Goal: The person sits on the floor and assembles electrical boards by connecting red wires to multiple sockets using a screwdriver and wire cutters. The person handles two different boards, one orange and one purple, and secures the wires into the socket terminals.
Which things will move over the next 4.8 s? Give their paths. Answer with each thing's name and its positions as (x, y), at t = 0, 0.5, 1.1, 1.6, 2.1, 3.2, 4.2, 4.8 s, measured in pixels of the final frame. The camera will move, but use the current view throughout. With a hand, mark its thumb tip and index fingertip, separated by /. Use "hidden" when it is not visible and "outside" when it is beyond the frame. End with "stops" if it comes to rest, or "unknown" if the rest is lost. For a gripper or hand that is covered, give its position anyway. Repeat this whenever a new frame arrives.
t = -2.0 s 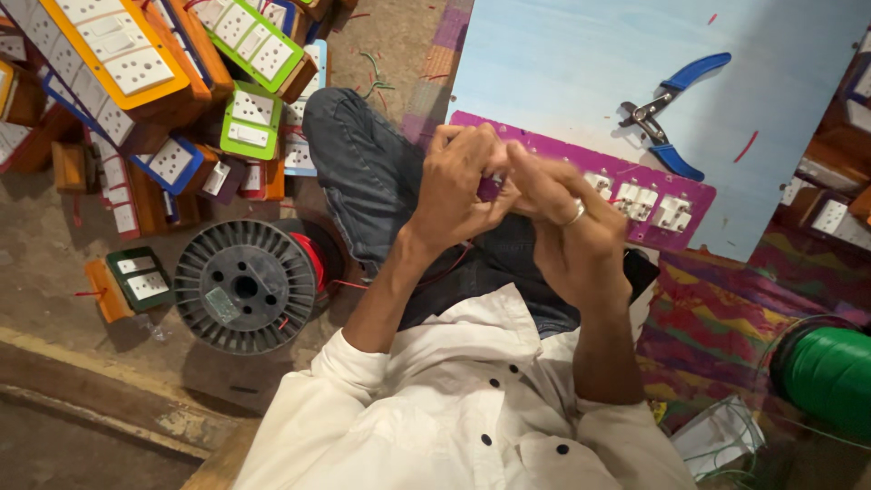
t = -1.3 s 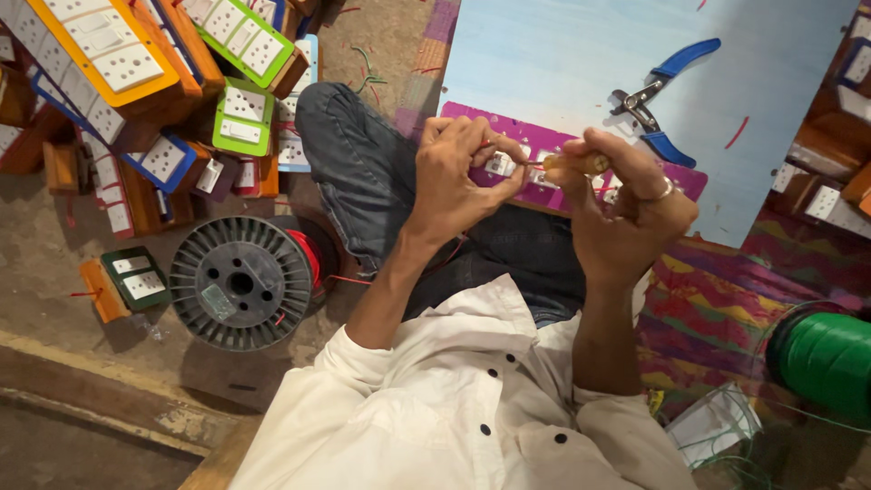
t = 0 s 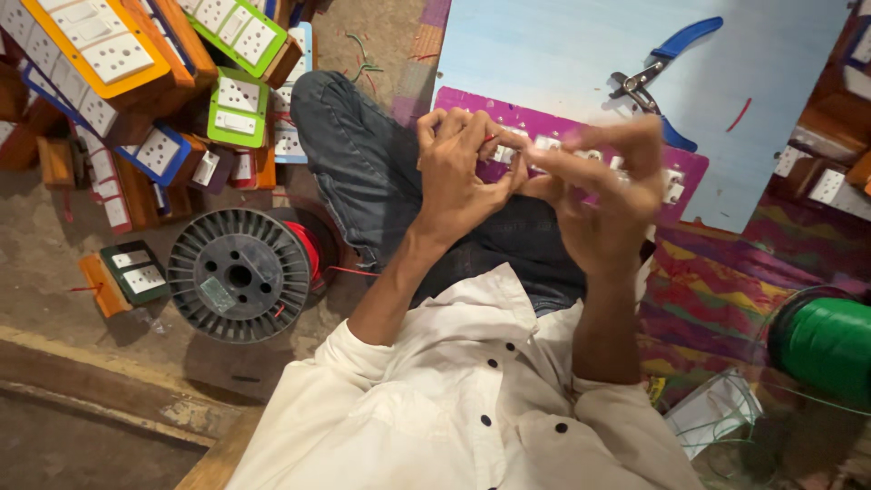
yellow-handled screwdriver: (547, 163) (542, 167) (533, 175) (730, 208) (707, 205) (704, 213) (709, 216) (716, 215)
red wire: (354, 271) (358, 273) (362, 271) (438, 258) (456, 252) (467, 242) stops
left hand: (523, 152)/(504, 144) (519, 153)/(502, 144) (523, 155)/(508, 143) (630, 209)/(616, 193) (656, 196)/(653, 176) (631, 217)/(657, 186) (638, 203)/(661, 181) (633, 211)/(677, 177)
right hand: (534, 169)/(566, 136) (520, 176)/(550, 140) (525, 173)/(553, 150) (761, 230)/(795, 199) (750, 212)/(754, 187) (744, 216)/(746, 207) (784, 252)/(782, 216) (738, 216)/(787, 192)

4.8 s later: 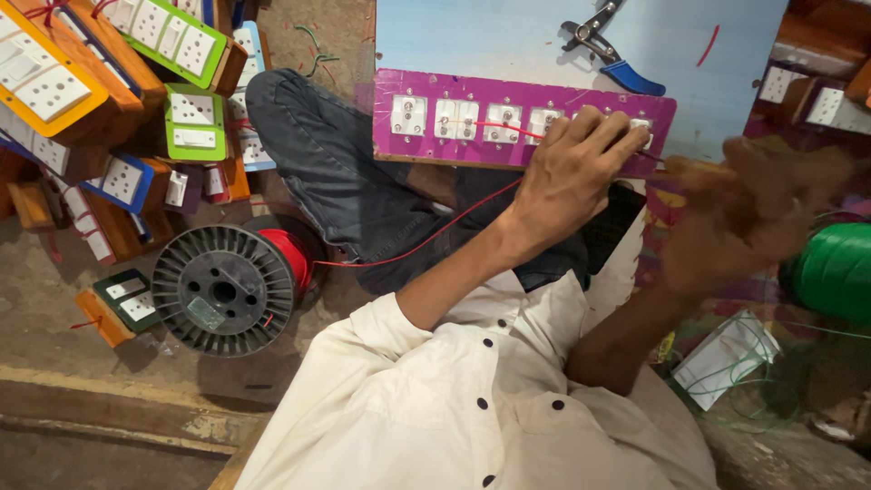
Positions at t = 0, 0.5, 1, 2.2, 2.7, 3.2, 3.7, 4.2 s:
yellow-handled screwdriver: (685, 166) (729, 119) (568, 88) stops
blue-handled wire cutters: (600, 35) (600, 35) (600, 35) (586, 198) (600, 191) (608, 225) (667, 188) (663, 185)
red wire: (438, 231) (437, 232) (426, 239) (434, 234) (432, 234) (429, 238) (428, 228) (431, 212)
left hand: (602, 172)/(641, 129) (616, 169)/(633, 136) (627, 152)/(633, 110) (589, 164)/(585, 146) (594, 161)/(590, 144) (603, 221)/(587, 196) (586, 176)/(601, 152) (609, 163)/(634, 133)
right hand: (703, 165)/(749, 133) (771, 144)/(795, 107) (630, 11)/outside (577, 216)/(566, 184) (575, 209)/(579, 192) (587, 225)/(608, 207) (636, 194)/(670, 174) (642, 199)/(679, 146)

